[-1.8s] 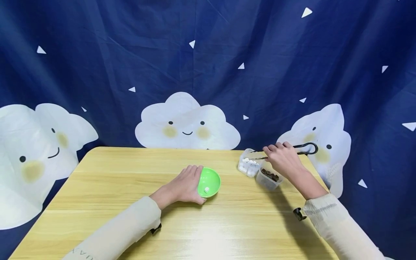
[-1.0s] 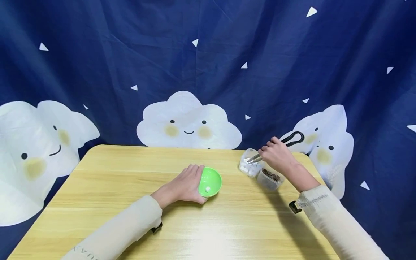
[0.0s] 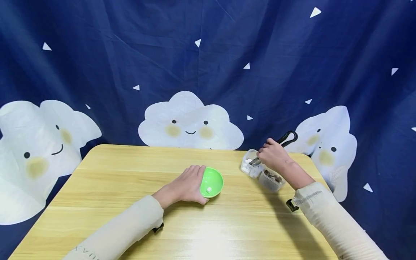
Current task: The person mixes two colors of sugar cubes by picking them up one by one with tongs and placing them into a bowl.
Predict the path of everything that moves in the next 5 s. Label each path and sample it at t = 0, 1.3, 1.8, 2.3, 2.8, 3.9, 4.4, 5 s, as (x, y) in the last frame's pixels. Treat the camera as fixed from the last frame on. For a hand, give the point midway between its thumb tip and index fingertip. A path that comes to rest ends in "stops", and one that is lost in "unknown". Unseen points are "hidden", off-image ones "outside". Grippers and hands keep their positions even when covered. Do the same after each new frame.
metal tongs with black handle: (274, 149) (270, 147) (268, 147) (264, 146) (263, 146) (267, 147) (273, 149) (277, 153)

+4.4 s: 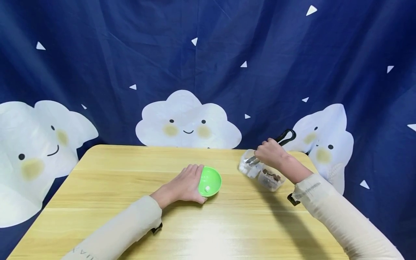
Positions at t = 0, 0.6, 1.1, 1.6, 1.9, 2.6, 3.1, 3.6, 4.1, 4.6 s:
metal tongs with black handle: (271, 148) (275, 152) (280, 154) (285, 158) (284, 158) (280, 162) (271, 164) (261, 167) (254, 173) (249, 173)
white sugar cube: (248, 163) (246, 161) (248, 158) (250, 157) (250, 158) (243, 159) (234, 162) (224, 167) (218, 174) (215, 176)
right hand: (260, 156) (263, 159) (266, 160) (268, 161) (268, 162) (263, 162) (253, 164) (243, 169) (237, 176) (234, 177)

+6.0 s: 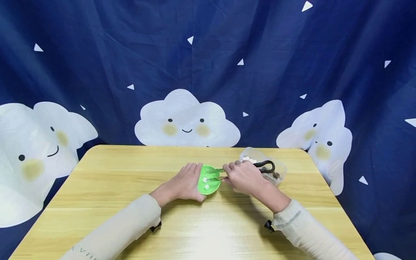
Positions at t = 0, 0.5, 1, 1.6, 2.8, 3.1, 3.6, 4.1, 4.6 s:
metal tongs with black handle: (241, 171) (244, 170) (250, 167) (264, 164) (281, 155) (283, 154) (283, 152) (279, 152) (275, 151)
right hand: (225, 176) (226, 173) (232, 170) (244, 163) (263, 155) (265, 154) (265, 154) (265, 156) (263, 157)

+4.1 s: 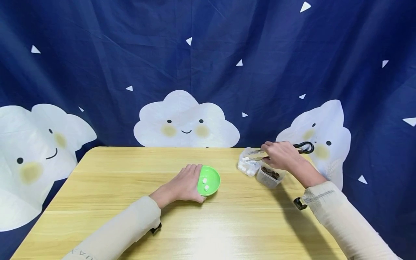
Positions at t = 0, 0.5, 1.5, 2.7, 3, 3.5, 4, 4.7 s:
metal tongs with black handle: (279, 152) (275, 151) (270, 150) (269, 152) (272, 152) (277, 153) (280, 154) (282, 156)

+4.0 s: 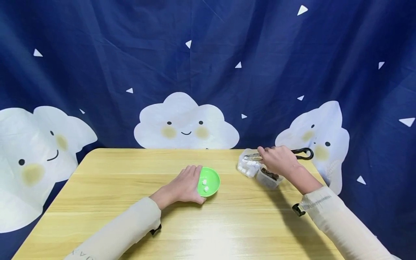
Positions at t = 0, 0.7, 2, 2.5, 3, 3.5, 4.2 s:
metal tongs with black handle: (279, 155) (281, 157) (264, 162) (256, 164) (251, 166) (246, 169) (242, 170)
white sugar cube: (246, 157) (246, 157) (227, 162) (221, 165) (216, 170) (212, 175) (209, 178)
right hand: (262, 157) (263, 158) (246, 164) (240, 167) (235, 170) (230, 173) (226, 176)

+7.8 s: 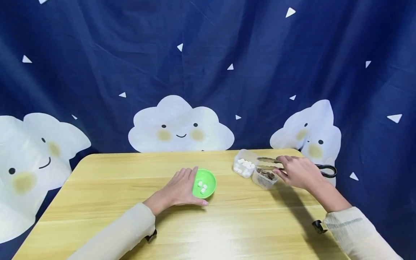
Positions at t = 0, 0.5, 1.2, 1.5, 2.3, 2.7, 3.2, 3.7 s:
metal tongs with black handle: (296, 167) (300, 168) (296, 166) (294, 165) (287, 163) (286, 162) (290, 163) (294, 167)
right hand: (277, 167) (282, 170) (280, 175) (278, 175) (274, 174) (272, 174) (276, 173) (277, 174)

